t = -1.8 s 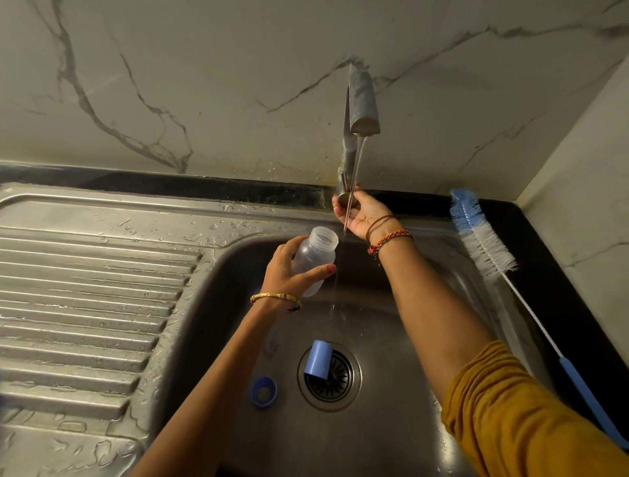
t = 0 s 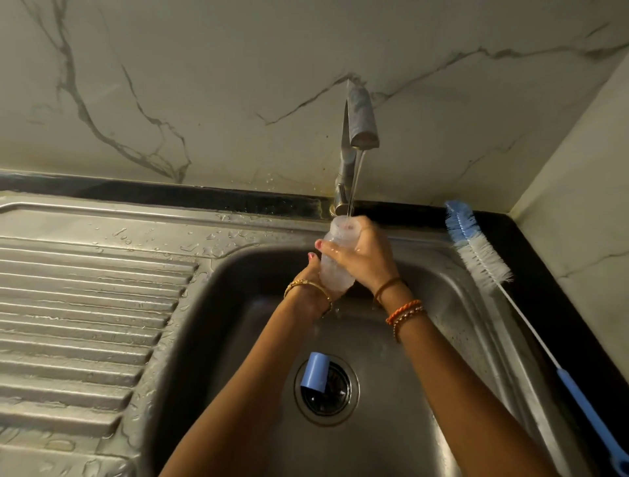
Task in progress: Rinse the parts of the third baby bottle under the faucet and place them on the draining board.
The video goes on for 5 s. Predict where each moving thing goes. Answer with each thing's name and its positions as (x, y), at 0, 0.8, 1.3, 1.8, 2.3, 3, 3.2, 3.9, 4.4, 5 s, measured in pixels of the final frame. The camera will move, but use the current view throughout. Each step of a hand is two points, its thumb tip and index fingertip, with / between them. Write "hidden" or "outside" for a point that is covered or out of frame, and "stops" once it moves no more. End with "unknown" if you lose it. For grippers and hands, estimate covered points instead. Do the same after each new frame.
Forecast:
clear baby bottle: (339, 255) (334, 263) (336, 261) (358, 252) (359, 242) (334, 247) (340, 251) (349, 255) (345, 259) (357, 253)
left hand: (315, 255)/(330, 260) (306, 278)/(315, 274) (310, 281)/(322, 279) (365, 233)/(361, 209) (333, 212)/(332, 215) (314, 236)/(336, 250) (308, 247)/(332, 261) (300, 268)/(322, 272) (328, 254)/(330, 249) (365, 260)/(357, 225)
right hand: (316, 242)/(341, 217) (315, 238)/(342, 210) (318, 243)/(341, 223) (358, 235)/(335, 246) (388, 222)/(379, 241) (315, 243)/(337, 208) (319, 245)/(345, 216) (326, 248)/(349, 224) (340, 247)/(350, 237) (360, 253)/(344, 257)

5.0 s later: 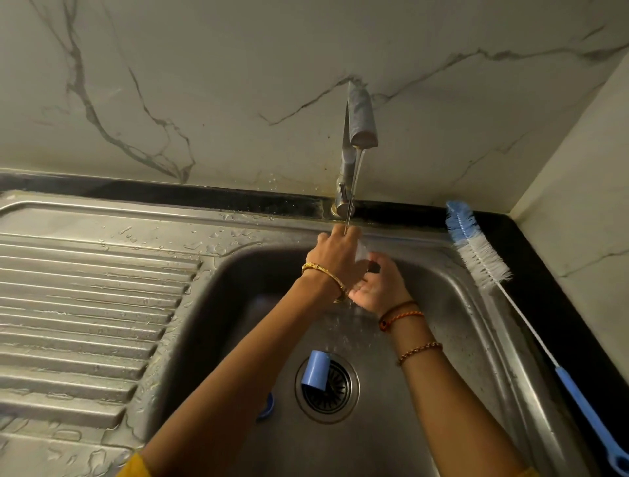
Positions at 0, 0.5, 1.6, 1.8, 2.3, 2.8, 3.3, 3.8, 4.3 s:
clear baby bottle: (358, 252) (333, 259) (350, 256) (354, 263) (355, 263) (342, 273) (352, 280) (322, 299) (99, 243)
left hand: (365, 258)/(358, 225) (318, 257)/(314, 259) (327, 249)/(331, 259) (344, 252)/(328, 241) (370, 262)/(351, 232) (347, 251)/(334, 242) (348, 256)/(336, 258) (316, 272)/(307, 272) (106, 198)/(124, 207)
right hand: (360, 252)/(345, 256) (330, 234)/(342, 226) (347, 258)/(376, 233) (367, 273)/(368, 267) (366, 272)/(353, 278) (357, 263)/(344, 266) (361, 253)/(357, 266) (340, 265)/(336, 281) (126, 199)/(143, 232)

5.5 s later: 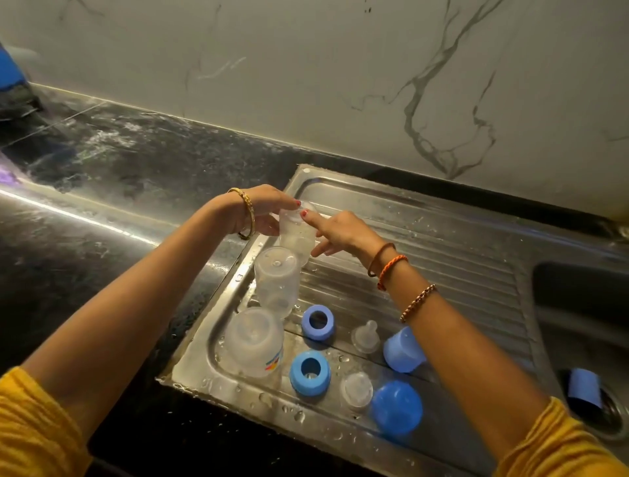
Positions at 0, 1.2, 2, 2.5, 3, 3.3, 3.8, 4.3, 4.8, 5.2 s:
blue screw ring: (537, 406) (537, 406) (537, 406) (537, 406) (537, 406) (537, 406) (562, 369) outside outside outside
left hand: (300, 207)/(298, 212) (311, 199)/(301, 212) (364, 158)/(347, 170) outside/(610, 288) (543, 360)/(527, 351) (541, 368)/(521, 356) (535, 338)/(516, 329) outside outside outside
right hand: (301, 207)/(307, 229) (312, 196)/(311, 214) (388, 175)/(378, 204) outside/(612, 289) (597, 376)/(576, 369) (558, 382)/(547, 372) (568, 362)/(564, 363) outside outside outside

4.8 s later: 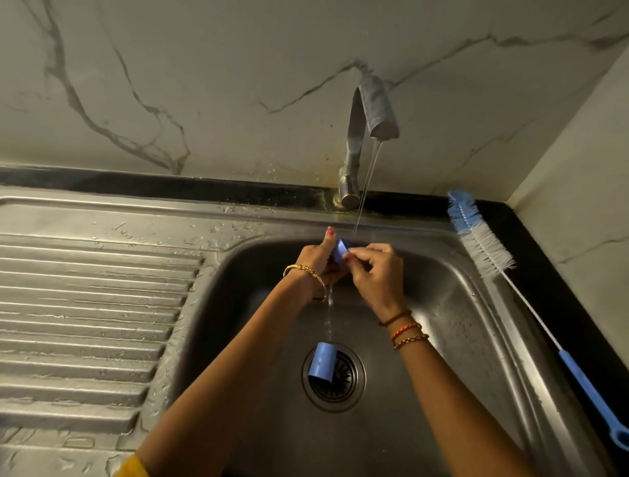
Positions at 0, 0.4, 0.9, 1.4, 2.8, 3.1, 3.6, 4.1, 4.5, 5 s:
blue screw ring: (340, 252) (343, 251) (342, 246) (342, 253) (358, 239) (349, 236) (348, 234) (359, 237) (356, 261) (379, 262)
left hand: (335, 233)/(348, 248) (331, 230)/(338, 243) (332, 227)/(346, 248) (339, 251)/(352, 258) (350, 237)/(348, 231) (351, 241)/(345, 218) (347, 237)/(340, 236) (359, 240)/(343, 228) (336, 273)/(330, 263) (319, 291)/(321, 281)
right hand: (344, 253)/(347, 248) (348, 266)/(349, 257) (356, 253)/(354, 252) (353, 255)/(348, 259) (365, 240)/(356, 234) (364, 230)/(353, 226) (349, 222)/(343, 229) (361, 230)/(354, 234) (346, 257)/(350, 236) (365, 285)/(363, 251)

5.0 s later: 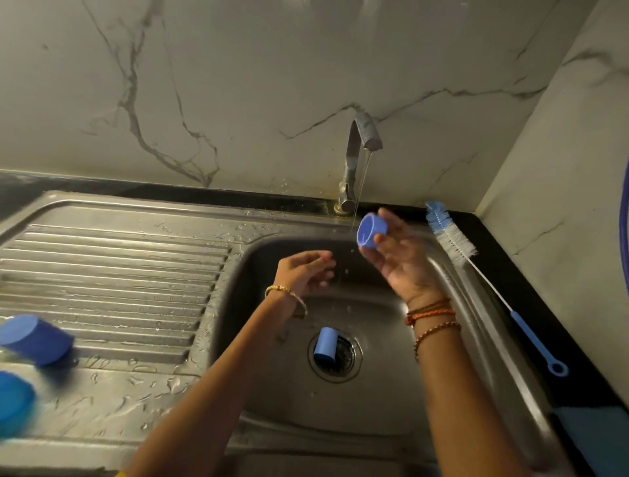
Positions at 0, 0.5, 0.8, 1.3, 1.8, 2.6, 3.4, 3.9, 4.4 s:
blue screw ring: (371, 231) (319, 259) (196, 229) (23, 258) (26, 289) (7, 294) (7, 294) hidden hidden
left hand: (327, 265)/(327, 260) (289, 253)/(290, 256) (194, 224)/(190, 227) (19, 252)/(23, 247) (10, 271)/(9, 270) (27, 228)/(30, 228) (297, 312)/(303, 313) (322, 341)/(321, 332) (309, 338)/(304, 321)
right hand: (362, 252)/(360, 226) (311, 266)/(322, 241) (177, 242)/(197, 213) (36, 259)/(44, 247) (45, 290)/(54, 277) (77, 257)/(78, 250) (334, 322)/(329, 313) (348, 353)/(344, 347) (343, 342)/(339, 333)

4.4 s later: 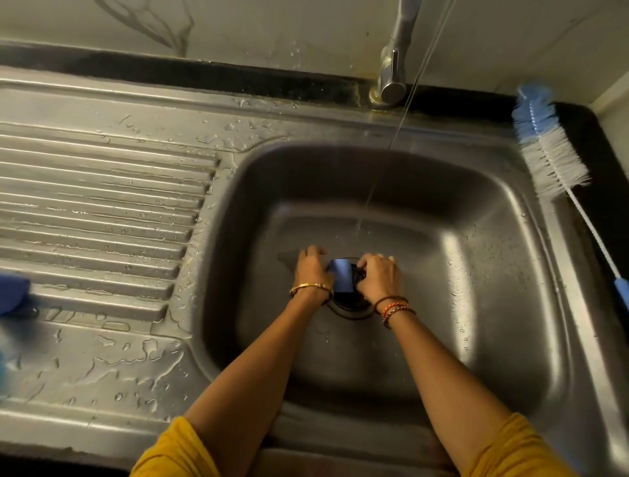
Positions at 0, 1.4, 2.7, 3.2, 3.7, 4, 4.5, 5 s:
clear bottle nipple: (288, 260) (356, 206) (384, 169) (379, 158) (377, 156) (376, 147) (383, 149) (397, 151)
left hand: (324, 270)/(319, 248) (353, 185)/(351, 195) (374, 168)/(386, 170) (360, 152)/(374, 176) (361, 150)/(369, 176) (369, 150)/(381, 150) (371, 136)/(384, 159) (395, 152)/(400, 138)
right hand: (364, 275)/(360, 264) (358, 216)/(359, 194) (387, 167)/(368, 168) (374, 155)/(370, 164) (375, 167)/(376, 153) (380, 147)/(381, 139) (385, 142)/(390, 144) (400, 168)/(392, 158)

